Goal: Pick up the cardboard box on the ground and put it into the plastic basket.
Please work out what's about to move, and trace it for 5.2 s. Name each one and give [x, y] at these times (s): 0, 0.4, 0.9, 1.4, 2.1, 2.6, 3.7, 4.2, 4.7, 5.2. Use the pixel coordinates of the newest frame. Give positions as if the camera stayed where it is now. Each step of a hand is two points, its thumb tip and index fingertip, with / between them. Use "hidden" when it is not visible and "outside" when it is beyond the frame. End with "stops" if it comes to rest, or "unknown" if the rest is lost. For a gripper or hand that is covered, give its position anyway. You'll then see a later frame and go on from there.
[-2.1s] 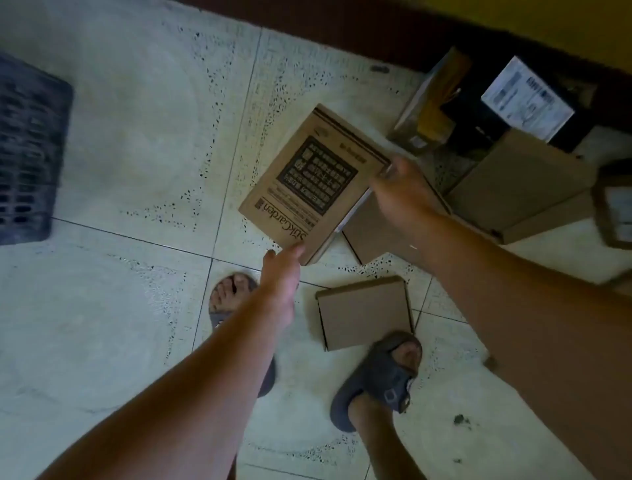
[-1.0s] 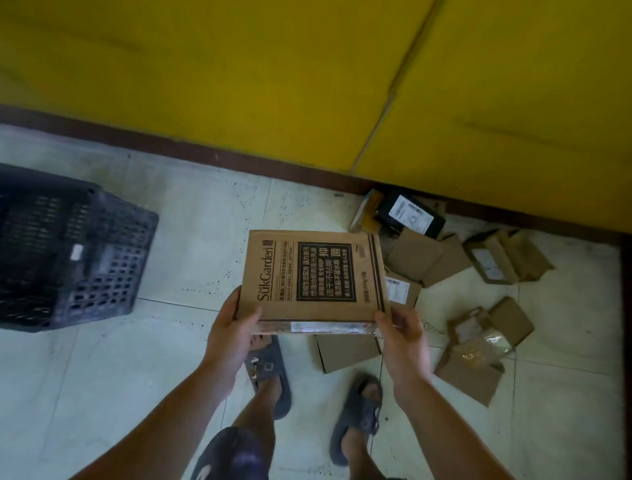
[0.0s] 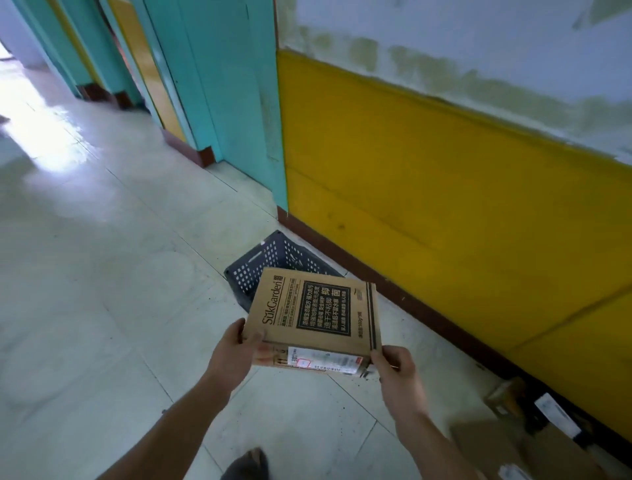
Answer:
brown SukGarden cardboard box: [314, 319] [267, 266] [266, 241] [269, 265] [288, 279] stops
left hand: [261, 331]/[264, 322] [211, 262]/[218, 252] [222, 229]/[228, 229] [243, 249]/[243, 253] [265, 271]/[265, 274] [267, 271]/[266, 275] [312, 242]/[315, 250] [429, 381]/[430, 391] [535, 420]/[535, 428] [562, 429]/[560, 435]
right hand: [377, 351]/[377, 350] [301, 282]/[304, 282] [282, 244]/[288, 250] [273, 273]/[277, 270] [291, 293]/[298, 298] [289, 293]/[295, 297] [312, 301]/[317, 304] outside outside outside

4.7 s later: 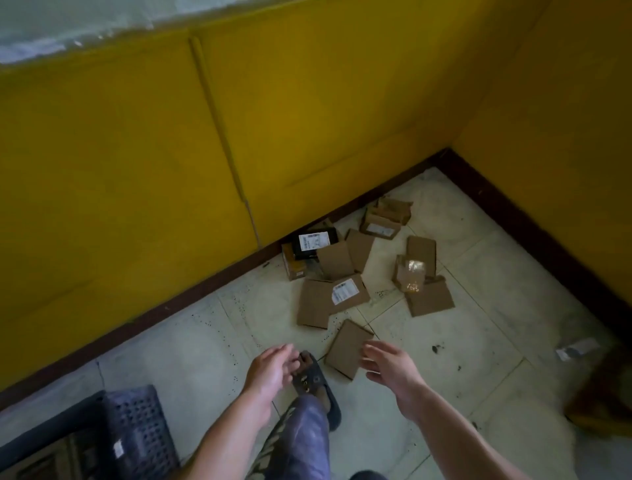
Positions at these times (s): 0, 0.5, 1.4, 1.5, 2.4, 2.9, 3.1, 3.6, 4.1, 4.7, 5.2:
black box with white label: [314, 241] [314, 241] [315, 240] [316, 242] [332, 236] [297, 340] [247, 431] outside outside outside outside
left hand: [290, 347]/[297, 346] [314, 279]/[318, 280] [308, 247]/[300, 246] [308, 249]/[303, 249] [300, 243]/[290, 240] [255, 380]/[240, 375] outside outside outside outside outside
right hand: [365, 348]/[360, 343] [370, 277]/[367, 278] [335, 241]/[335, 245] [337, 243]/[336, 247] [372, 242]/[369, 237] [359, 318]/[355, 319] [321, 383]/[315, 383] outside outside outside outside

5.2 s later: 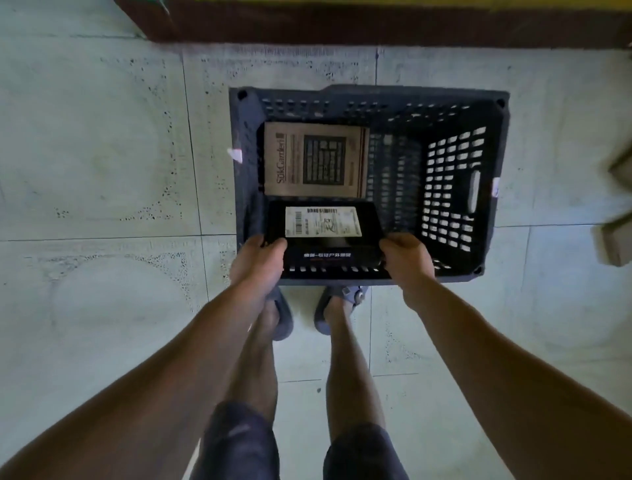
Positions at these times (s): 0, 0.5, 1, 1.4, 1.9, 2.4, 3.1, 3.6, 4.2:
black box with white label: [323, 231] [310, 219] [301, 218] stops
left hand: [285, 235]/[279, 244] [295, 231]/[280, 232] [299, 222]/[297, 224] [352, 223]/[354, 220] unknown
right hand: [381, 246]/[371, 249] [353, 238]/[347, 230] [337, 234]/[333, 234] [382, 236]/[378, 236] unknown

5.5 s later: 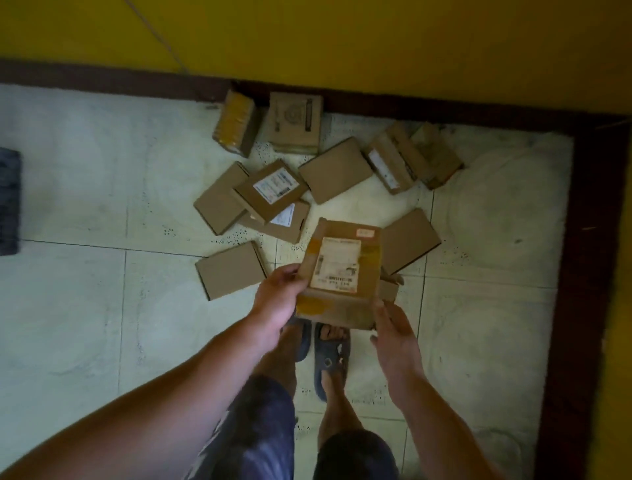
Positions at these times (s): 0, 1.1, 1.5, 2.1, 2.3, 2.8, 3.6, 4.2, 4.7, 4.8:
yellow-taped cardboard box with label and small sticker: [340, 271] outside outside outside outside outside outside outside stops

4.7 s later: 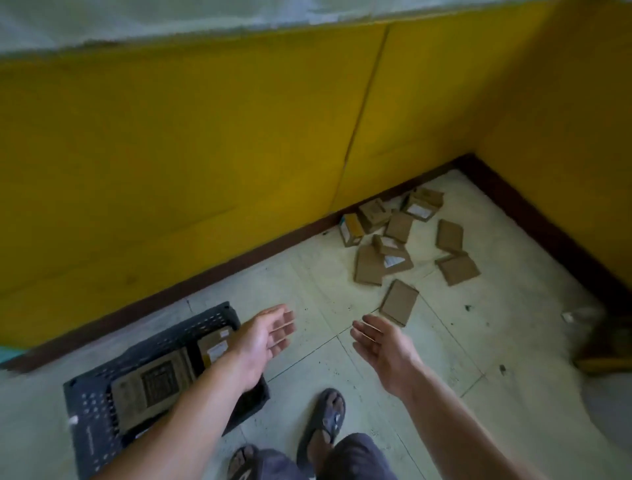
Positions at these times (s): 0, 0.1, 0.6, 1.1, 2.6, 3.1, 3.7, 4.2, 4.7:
small printed cardboard box with red edge: [429, 197] [429, 197] [429, 197] [429, 197] [429, 197] [448, 196] [476, 193] [534, 167] [549, 183]
left hand: [282, 312]/[293, 306] [321, 304]/[332, 304] [535, 258]/[542, 262] [564, 209]/[566, 213] [458, 186]/[451, 189] unknown
right hand: [368, 320]/[358, 318] [406, 322]/[395, 319] [596, 305]/[586, 304] [625, 228]/[613, 229] [477, 198]/[475, 198] unknown

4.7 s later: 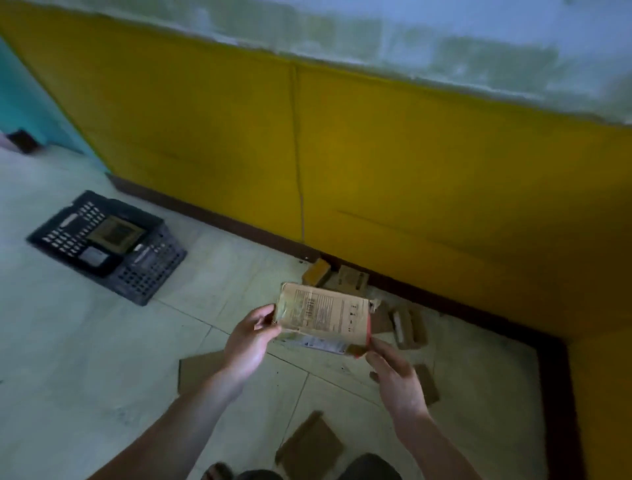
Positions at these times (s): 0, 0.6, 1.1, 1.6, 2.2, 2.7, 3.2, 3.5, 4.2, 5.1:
small printed cardboard box with red edge: [323, 317] [13, 310] outside outside [27, 210] [93, 253] [116, 271] [117, 271] [82, 232] hidden
left hand: [281, 326]/[283, 307] outside outside outside [7, 201]/[15, 200] [80, 245]/[87, 247] [102, 263]/[112, 264] [104, 265]/[115, 265] [63, 221]/[71, 225] outside/[1, 215]
right hand: [370, 349]/[363, 340] [64, 314]/[60, 302] [12, 238]/[12, 233] outside [33, 218]/[30, 214] [102, 253]/[102, 254] [124, 271]/[125, 273] [120, 270]/[126, 271] [83, 234]/[91, 240] outside

